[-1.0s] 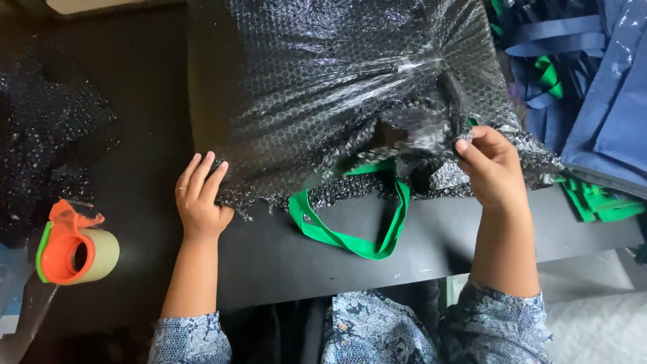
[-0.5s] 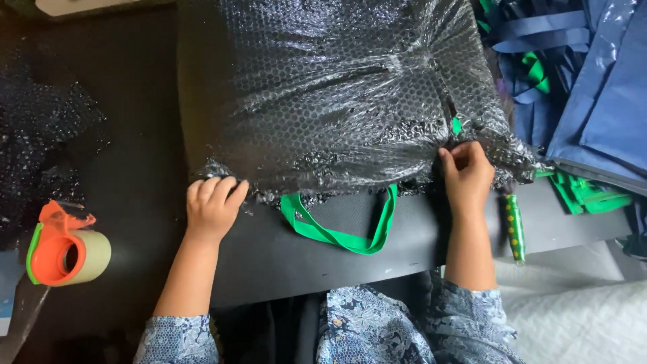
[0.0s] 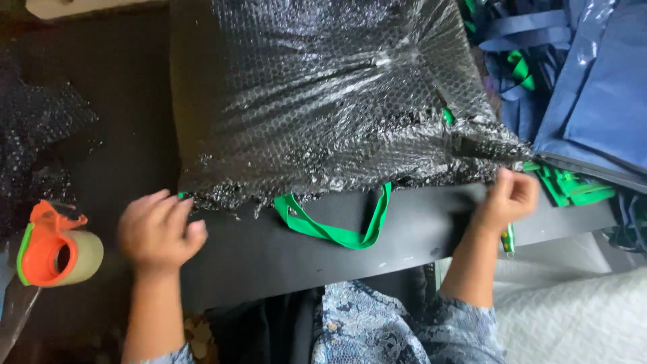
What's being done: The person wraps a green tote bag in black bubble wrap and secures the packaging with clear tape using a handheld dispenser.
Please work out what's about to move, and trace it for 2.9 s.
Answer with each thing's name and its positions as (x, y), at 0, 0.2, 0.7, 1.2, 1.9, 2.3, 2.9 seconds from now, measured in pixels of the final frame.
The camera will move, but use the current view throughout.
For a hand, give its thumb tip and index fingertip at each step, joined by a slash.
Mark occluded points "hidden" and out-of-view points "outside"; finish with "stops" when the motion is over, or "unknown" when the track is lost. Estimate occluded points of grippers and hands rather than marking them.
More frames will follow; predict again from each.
orange tape dispenser with clear tape: (58, 250) (59, 244) (49, 242) (148, 218) (309, 219) stops
green and yellow utility knife: (506, 231) (506, 231) (535, 173) (518, 173) (488, 174) stops
left hand: (190, 220)/(187, 202) (87, 239)/(35, 244) (73, 238)/(32, 255) (168, 252)/(119, 224) (321, 256)/(284, 217) (322, 254)/(289, 218) (318, 253)/(307, 237)
right hand: (508, 169)/(507, 179) (525, 194)/(541, 187) (529, 171)/(533, 169) (515, 159)/(526, 144) (340, 205)/(358, 188) (323, 202)/(340, 185) (339, 199)/(343, 208)

